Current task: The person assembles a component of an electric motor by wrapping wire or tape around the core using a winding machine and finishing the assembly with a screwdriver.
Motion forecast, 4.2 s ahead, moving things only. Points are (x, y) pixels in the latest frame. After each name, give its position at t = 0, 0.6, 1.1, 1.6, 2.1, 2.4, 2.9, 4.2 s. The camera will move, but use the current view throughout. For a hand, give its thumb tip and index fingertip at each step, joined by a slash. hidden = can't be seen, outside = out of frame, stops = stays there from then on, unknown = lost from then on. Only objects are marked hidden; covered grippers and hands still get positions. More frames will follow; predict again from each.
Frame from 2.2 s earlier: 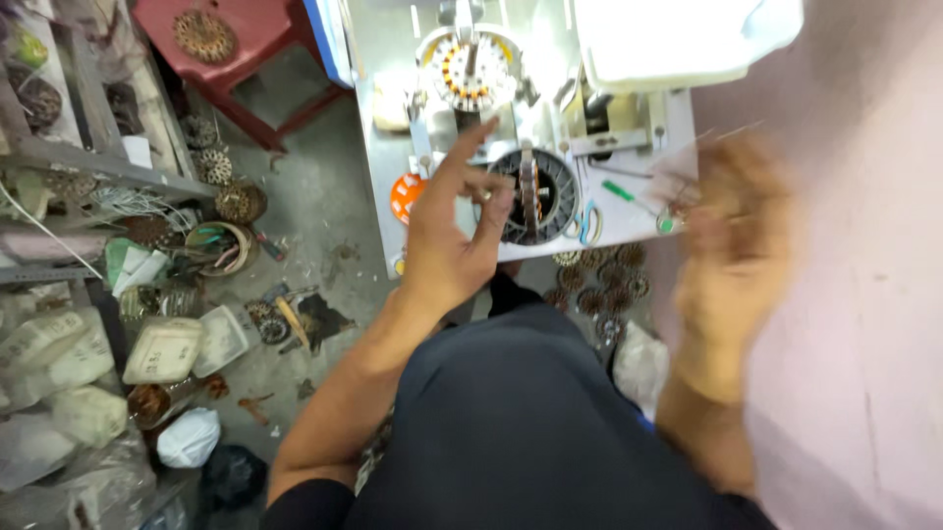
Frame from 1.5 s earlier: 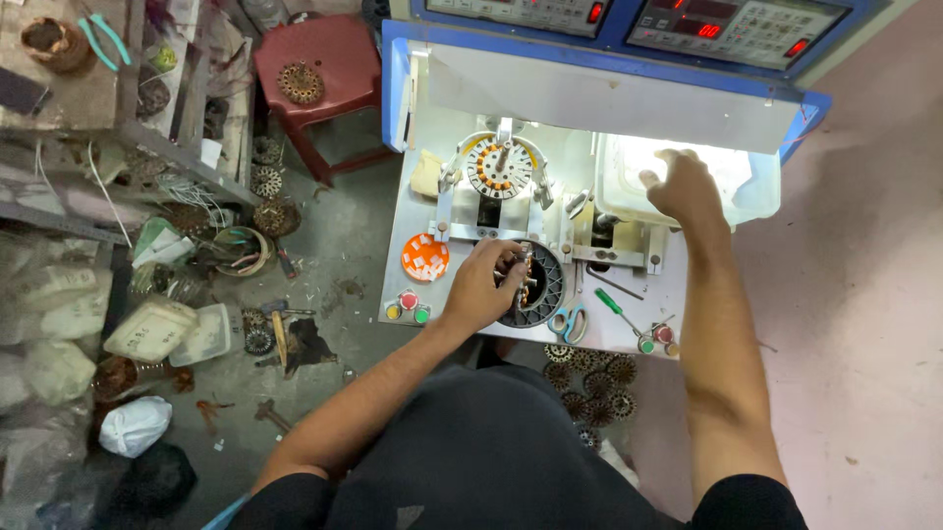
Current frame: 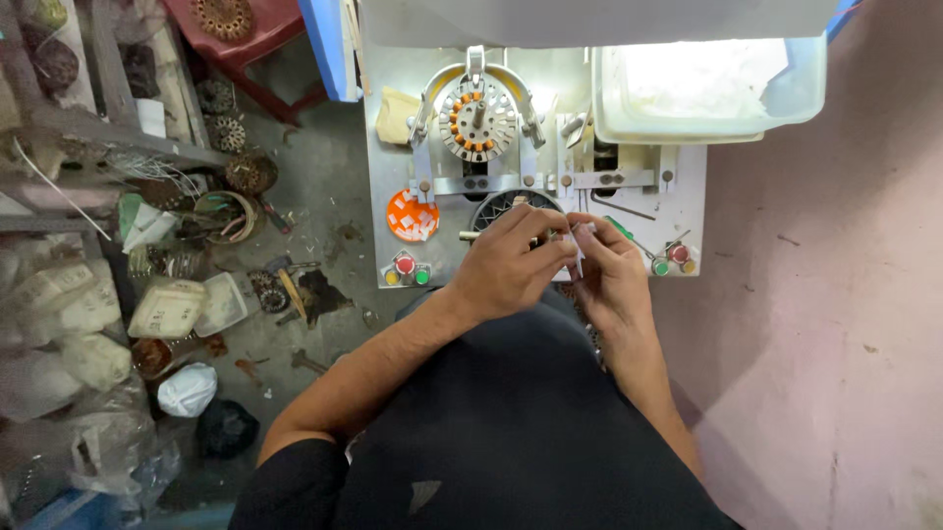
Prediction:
copper-wound stator core with shaft: (522, 203) (522, 203) (522, 203) (522, 203) (522, 203) (522, 203) (522, 203) (525, 237)
bunch of white insulation papers: (573, 256) (558, 286) (554, 277) (551, 269) (572, 272) (588, 279) hidden hidden
small white insulation paper piece: hidden hidden (531, 256) (510, 221) (539, 242) (548, 247) (539, 247) (529, 243)
left hand: (568, 259)/(574, 246) (550, 260)/(554, 243) (519, 254)/(520, 238) (501, 221)/(510, 207) (527, 240)/(528, 232) (537, 249)/(539, 235) (533, 253)/(531, 244) (512, 247)/(516, 237)
right hand: (586, 226)/(578, 215) (570, 259)/(557, 247) (565, 242)/(551, 260) (555, 223)/(547, 244) (548, 245)/(556, 241) (554, 253)/(561, 248) (548, 247)/(548, 231) (536, 247)/(540, 238)

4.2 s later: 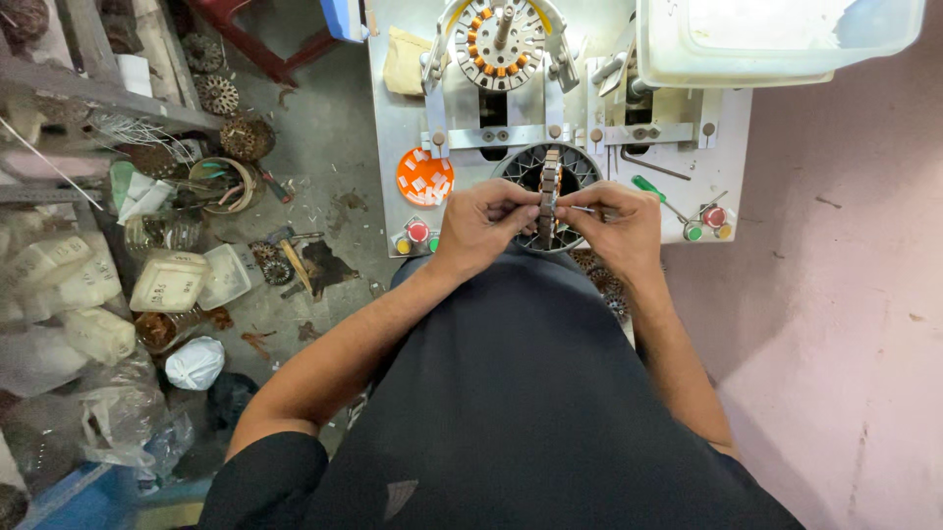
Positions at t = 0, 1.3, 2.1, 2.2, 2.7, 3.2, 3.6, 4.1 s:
copper-wound stator core with shaft: (548, 199) (560, 159) (560, 159) (560, 159) (557, 188) (556, 194) stops
bunch of white insulation papers: hidden (574, 223) hidden hidden hidden hidden (618, 211) hidden
small white insulation paper piece: hidden hidden (573, 204) (567, 209) (570, 176) (565, 188) (561, 197) (564, 200)
left hand: (534, 210)/(538, 198) (573, 218)/(571, 203) (561, 211)/(561, 198) (557, 214)/(556, 203) (575, 238)/(572, 133) (570, 250)/(568, 149) (569, 252)/(565, 151) (571, 256)/(575, 158)
right hand: (560, 209)/(566, 199) (560, 227)/(576, 175) (579, 212)/(583, 203) (575, 214)/(577, 203) (578, 184)/(584, 165) (571, 191)/(575, 178) (571, 204)/(575, 193) (572, 206)/(574, 190)

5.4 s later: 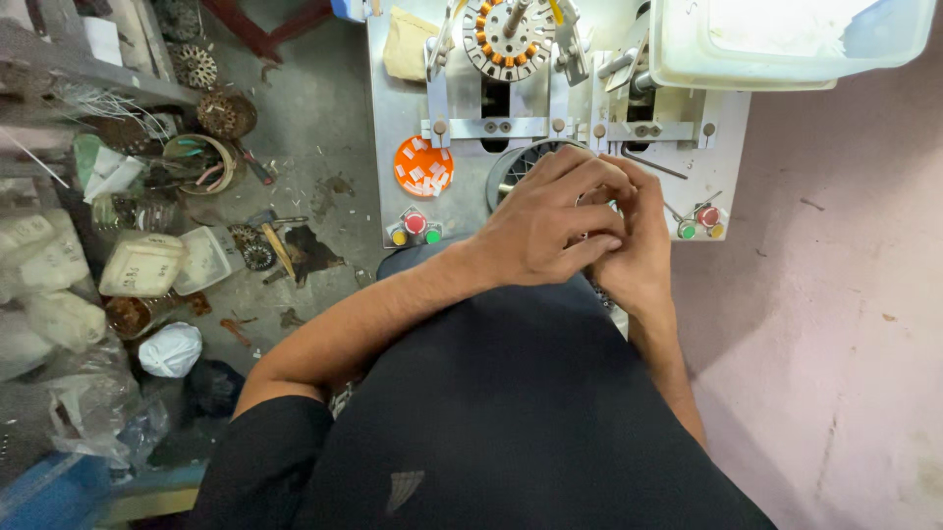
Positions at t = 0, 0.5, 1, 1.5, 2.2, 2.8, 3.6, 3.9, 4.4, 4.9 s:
copper-wound stator core with shaft: hidden hidden (604, 167) (592, 198) (580, 205) (575, 193) (585, 169) stops
small white insulation paper piece: hidden (615, 203) (603, 209) (603, 194) (584, 206) (572, 207) hidden hidden hidden hidden
left hand: (607, 244)/(610, 232) (607, 204)/(599, 193) (597, 215)/(597, 205) (595, 243)/(601, 151) (574, 257)/(591, 159) (550, 209)/(556, 195) (580, 233)/(591, 211) (587, 228)/(585, 214) (591, 221)/(590, 208) (574, 228)/(576, 220)
right hand: (575, 229)/(607, 160) (621, 212)/(631, 197) (602, 215)/(612, 207) (611, 202)/(617, 183) (587, 217)/(592, 204) (579, 213)/(586, 203) (574, 238)/(604, 162) (571, 234)/(596, 181) (604, 213)/(612, 207) (588, 222)/(594, 217)

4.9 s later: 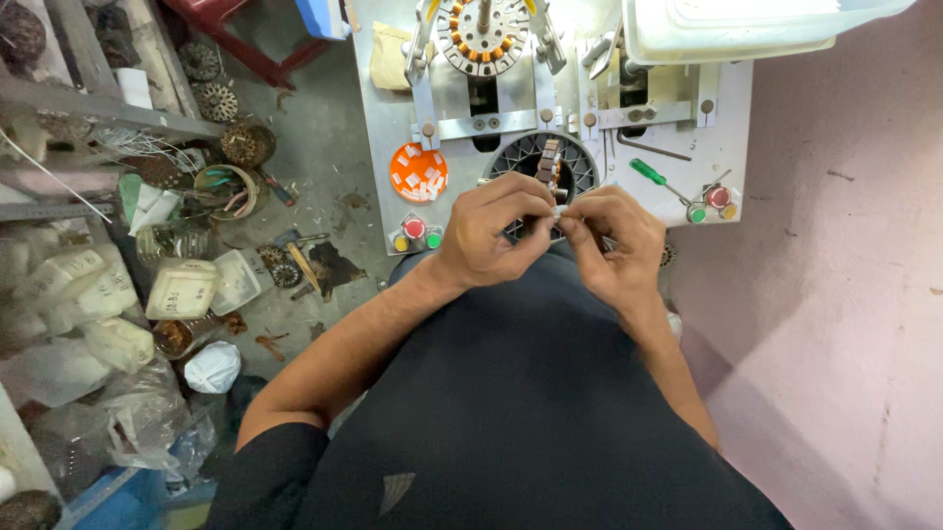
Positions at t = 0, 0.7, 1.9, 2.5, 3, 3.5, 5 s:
copper-wound stator core with shaft: (550, 169) (550, 199) (552, 192) (554, 197) (554, 194) (558, 163) (558, 163)
small white insulation paper piece: (558, 212) (561, 184) (562, 193) hidden hidden hidden hidden
left hand: (550, 219)/(549, 210) (559, 256)/(556, 142) (535, 194)/(539, 184) (538, 200)/(541, 190) (534, 199)/(537, 189) (537, 212)/(546, 185) (555, 211)/(551, 203)
right hand: (567, 213)/(572, 207) (569, 185)/(571, 179) (567, 200)/(572, 188) (567, 203)/(568, 191) (563, 201)/(564, 187) (620, 175)/(581, 156) (577, 209)/(580, 203)

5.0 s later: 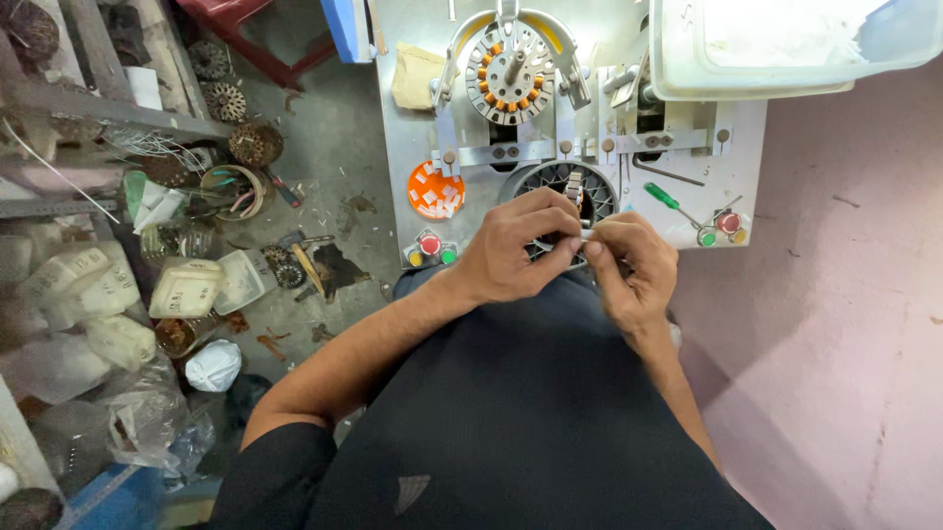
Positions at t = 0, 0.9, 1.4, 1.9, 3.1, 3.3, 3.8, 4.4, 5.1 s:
copper-wound stator core with shaft: (575, 193) (566, 226) (563, 225) (567, 209) (564, 220) (562, 220) (567, 206) (574, 187) (569, 216)
small white insulation paper piece: (586, 234) (583, 215) (574, 217) (575, 216) hidden hidden hidden hidden hidden
small white insulation paper piece: hidden hidden hidden hidden hidden hidden (605, 225) (588, 233) (581, 200)
left hand: (574, 241)/(571, 233) (575, 284)/(586, 172) (571, 280)/(581, 181) (562, 245)/(567, 182) (549, 219)/(550, 212) (552, 220)/(556, 204) (599, 230)/(596, 216) (579, 239)/(579, 228) (583, 266)/(579, 162)
right hand: (592, 238)/(596, 232) (590, 221)/(595, 205) (582, 219)/(586, 210) (581, 218)/(587, 211) (577, 224)/(577, 212) (625, 201)/(595, 179) (654, 214)/(621, 188) (593, 234)/(600, 231) (591, 205)/(594, 192)

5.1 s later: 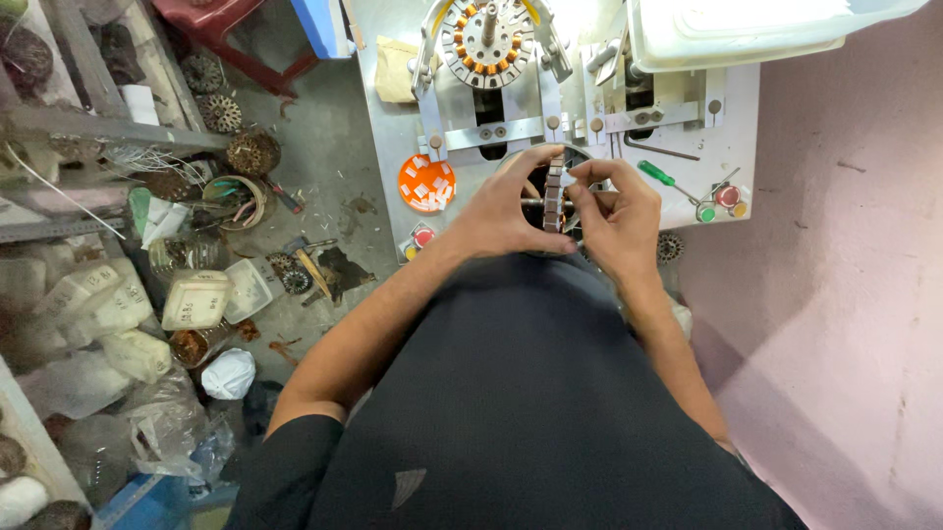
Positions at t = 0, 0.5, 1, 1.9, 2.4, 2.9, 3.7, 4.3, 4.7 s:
copper-wound stator core with shaft: (554, 196) (555, 196) (553, 192) (549, 164) (549, 164) (549, 164) (549, 164) (547, 201) (549, 188)
bunch of white insulation papers: hidden hidden hidden (598, 236) (622, 235) hidden hidden hidden hidden
small white insulation paper piece: hidden hidden hidden hidden (588, 209) (571, 207) (556, 209) (556, 194) (564, 191)
left hand: (573, 247)/(562, 141) (572, 241)/(561, 149) (537, 200)/(540, 187) (561, 233)/(568, 204) (578, 218)/(571, 207) (562, 213)/(564, 201) (550, 222)/(550, 207) (568, 251)/(557, 156) (556, 225)/(547, 159)
right hand: (578, 184)/(581, 170) (569, 197)/(575, 189) (570, 199)/(574, 192) (638, 166)/(578, 176) (646, 184)/(600, 187) (585, 211)/(595, 203) (571, 207)/(571, 191) (566, 193)/(566, 189) (570, 203)/(577, 180)

